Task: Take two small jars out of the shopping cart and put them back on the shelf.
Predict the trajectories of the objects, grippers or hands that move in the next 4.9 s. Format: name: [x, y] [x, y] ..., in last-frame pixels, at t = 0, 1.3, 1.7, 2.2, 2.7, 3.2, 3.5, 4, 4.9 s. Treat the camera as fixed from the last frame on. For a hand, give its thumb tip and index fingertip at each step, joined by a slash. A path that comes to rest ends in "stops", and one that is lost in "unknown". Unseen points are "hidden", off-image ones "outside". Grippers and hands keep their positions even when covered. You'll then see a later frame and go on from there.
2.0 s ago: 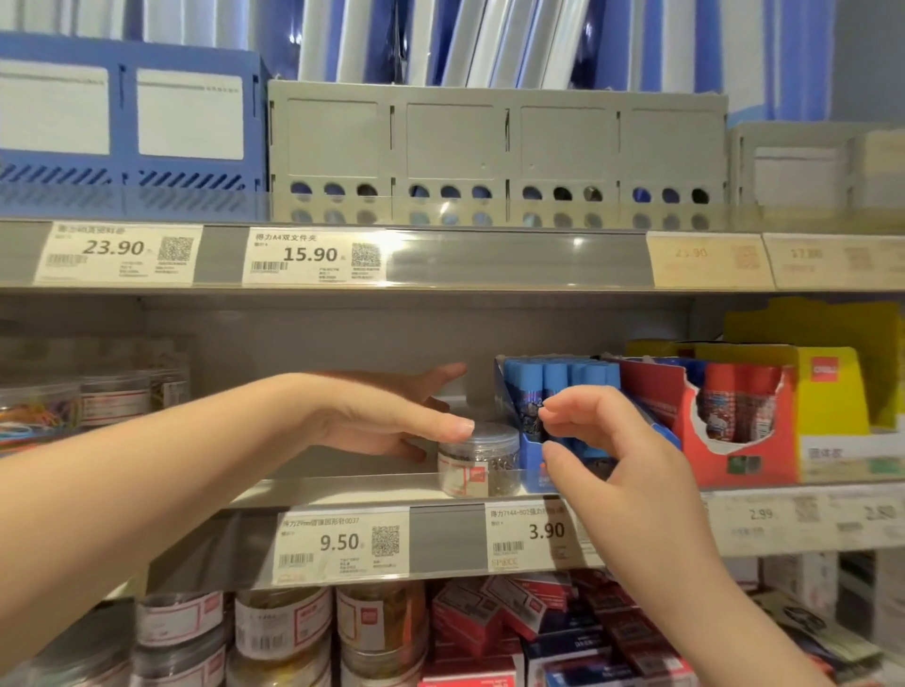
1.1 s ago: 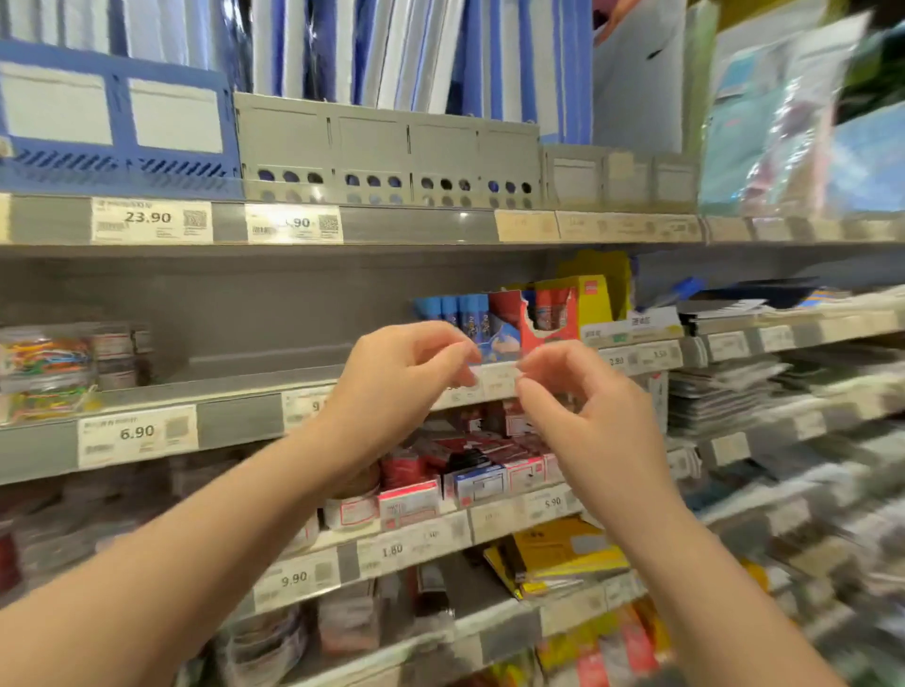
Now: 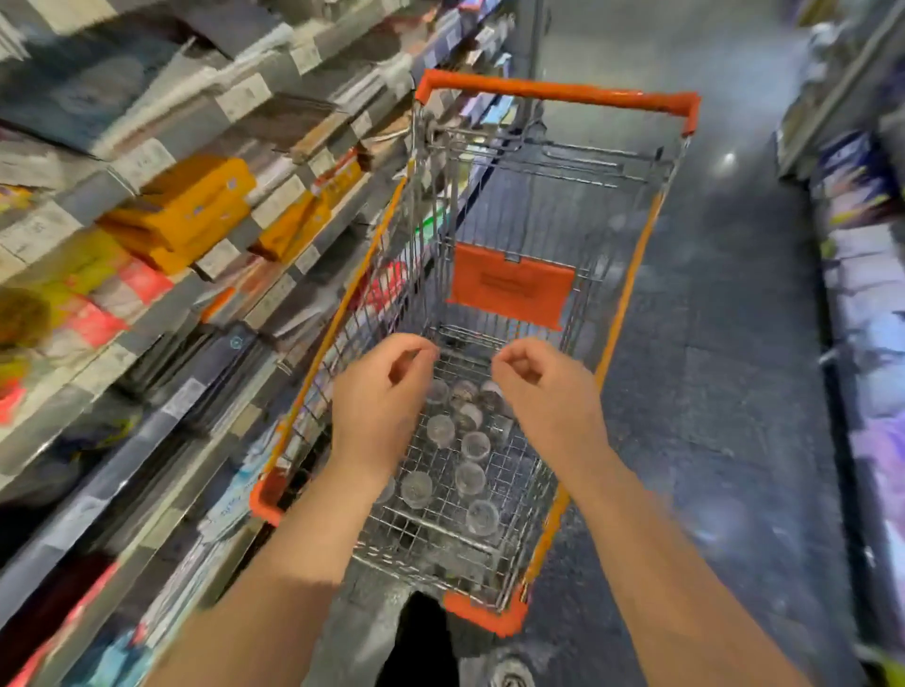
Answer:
clear jar of paper clips: [441, 429] [438, 431] [434, 378] [270, 313] outside hidden hidden hidden hidden
clear jar of paper clips: [475, 446] [477, 444] [475, 382] [351, 307] outside hidden hidden hidden hidden
left hand: [430, 349]/[444, 359] [447, 435]/[434, 409] [448, 384]/[423, 363] [314, 314]/[257, 301] outside unknown
right hand: [493, 360]/[488, 365] [459, 443]/[488, 431] [453, 387]/[485, 369] [314, 318]/[368, 270] outside unknown

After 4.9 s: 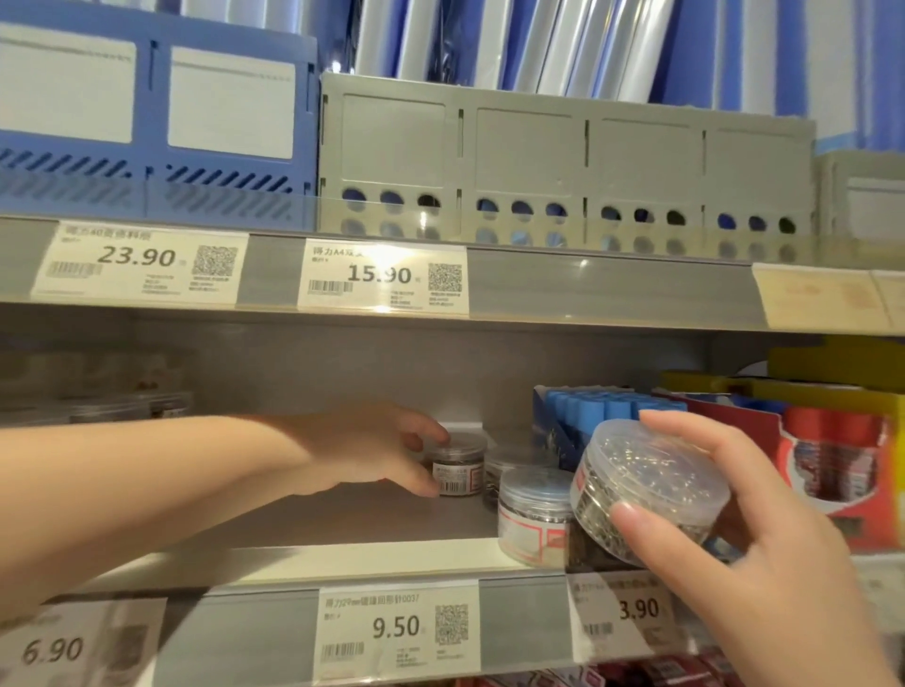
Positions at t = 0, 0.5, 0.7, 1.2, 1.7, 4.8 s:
clear jar of paper clips: [457, 465] [489, 452] [503, 442] [520, 444] hidden hidden
clear jar of paper clips: [648, 493] [683, 503] [687, 503] [675, 497] [641, 501] [504, 417]
left hand: [441, 491]/[460, 441] [443, 474]/[488, 437] [460, 468]/[504, 428] [506, 423]/[506, 382] [694, 659]/[675, 413] [505, 444]/[527, 397]
right hand: [636, 553]/[647, 386] [669, 569]/[675, 406] [678, 573]/[684, 404] [626, 555]/[666, 405] [604, 533]/[648, 400] [652, 522]/[642, 478]

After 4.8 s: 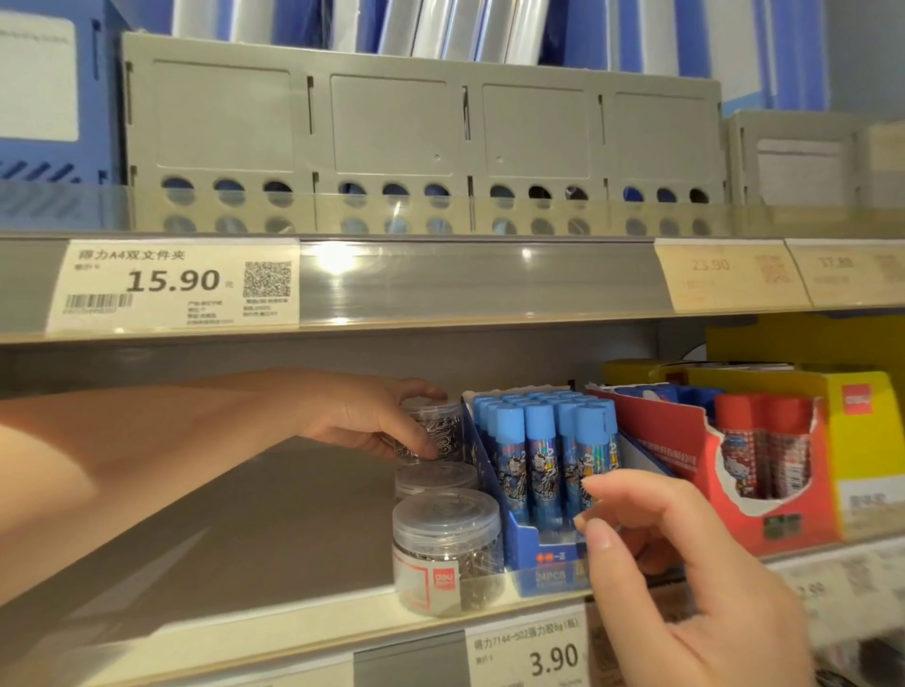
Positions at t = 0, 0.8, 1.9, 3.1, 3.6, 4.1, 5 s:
left hand: [430, 461]/[458, 404] [444, 456]/[456, 392] [439, 525]/[403, 384] unknown
right hand: [562, 554]/[548, 501] [583, 559]/[553, 493] unknown

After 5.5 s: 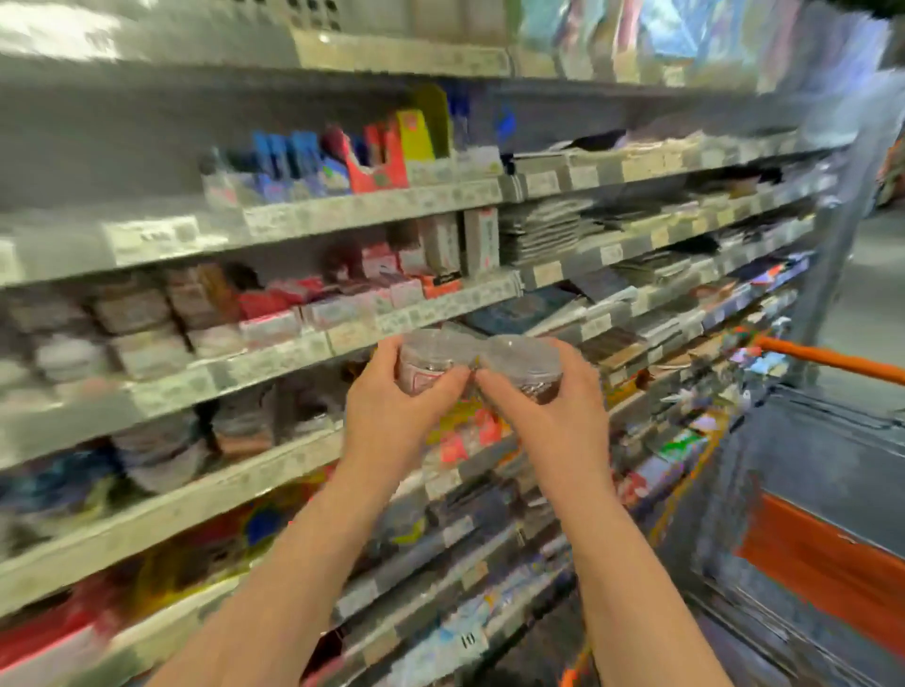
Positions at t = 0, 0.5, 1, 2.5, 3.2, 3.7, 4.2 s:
clear jar of paper clips: [436, 363] [179, 200] [165, 138] [216, 160] [217, 160] [206, 161] [206, 161]
clear jar of paper clips: [519, 368] [243, 195] [268, 143] [276, 146] [274, 148] [259, 138] [218, 141]
left hand: [462, 368]/[442, 346] [196, 187]/[185, 179] [188, 122]/[167, 150] [222, 170]/[205, 153] [220, 177]/[216, 155] [202, 147]/[182, 125] [190, 164]/[194, 142]
right hand: [470, 372]/[514, 343] [200, 194]/[237, 172] [235, 141]/[264, 128] [257, 153]/[275, 133] [253, 155]/[275, 135] [234, 141]/[257, 124] [183, 130]/[222, 118]

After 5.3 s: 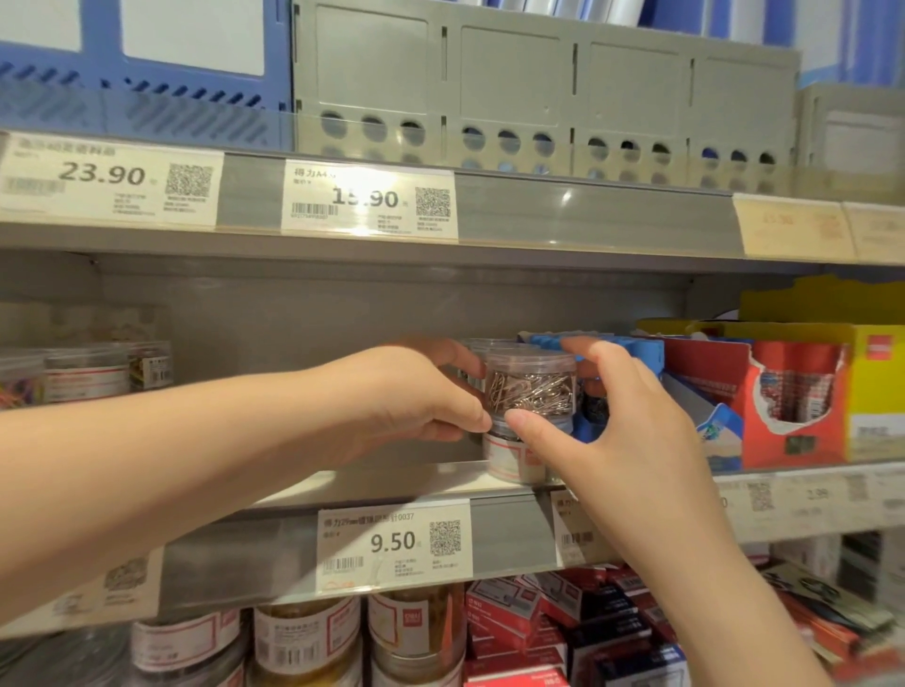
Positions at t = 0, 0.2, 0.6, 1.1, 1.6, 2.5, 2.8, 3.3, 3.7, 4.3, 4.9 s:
left hand: [489, 427]/[500, 383] [491, 428]/[502, 383] [507, 435]/[509, 383] [517, 430]/[510, 384] [506, 433]/[506, 381] [469, 387]/[495, 357] unknown
right hand: [506, 411]/[548, 336] [503, 408]/[549, 336] [505, 410]/[551, 334] [515, 401]/[552, 331] [515, 401]/[549, 334] [589, 502]/[612, 412] unknown

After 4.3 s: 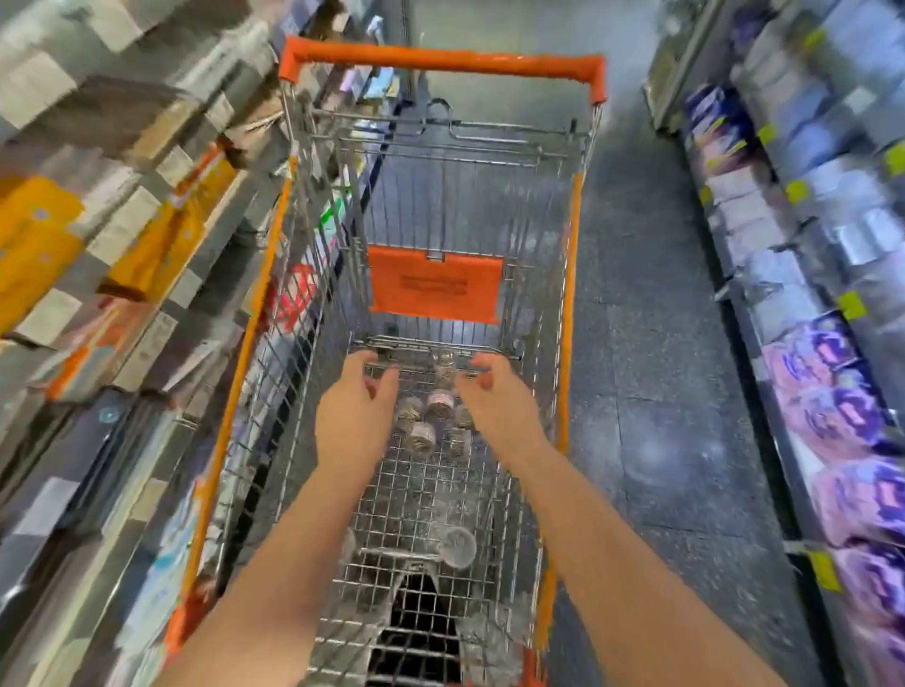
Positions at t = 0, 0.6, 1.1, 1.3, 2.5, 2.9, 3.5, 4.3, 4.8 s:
clear jar of paper clips: [458, 441] [458, 441] [460, 438] [455, 416] hidden hidden hidden hidden hidden
left hand: [390, 365]/[373, 351] [426, 421]/[394, 417] [432, 438]/[407, 441] [430, 418]/[406, 421] unknown
right hand: [456, 372]/[468, 357] [450, 427]/[479, 439] [442, 432]/[462, 434] [438, 413]/[460, 413] unknown

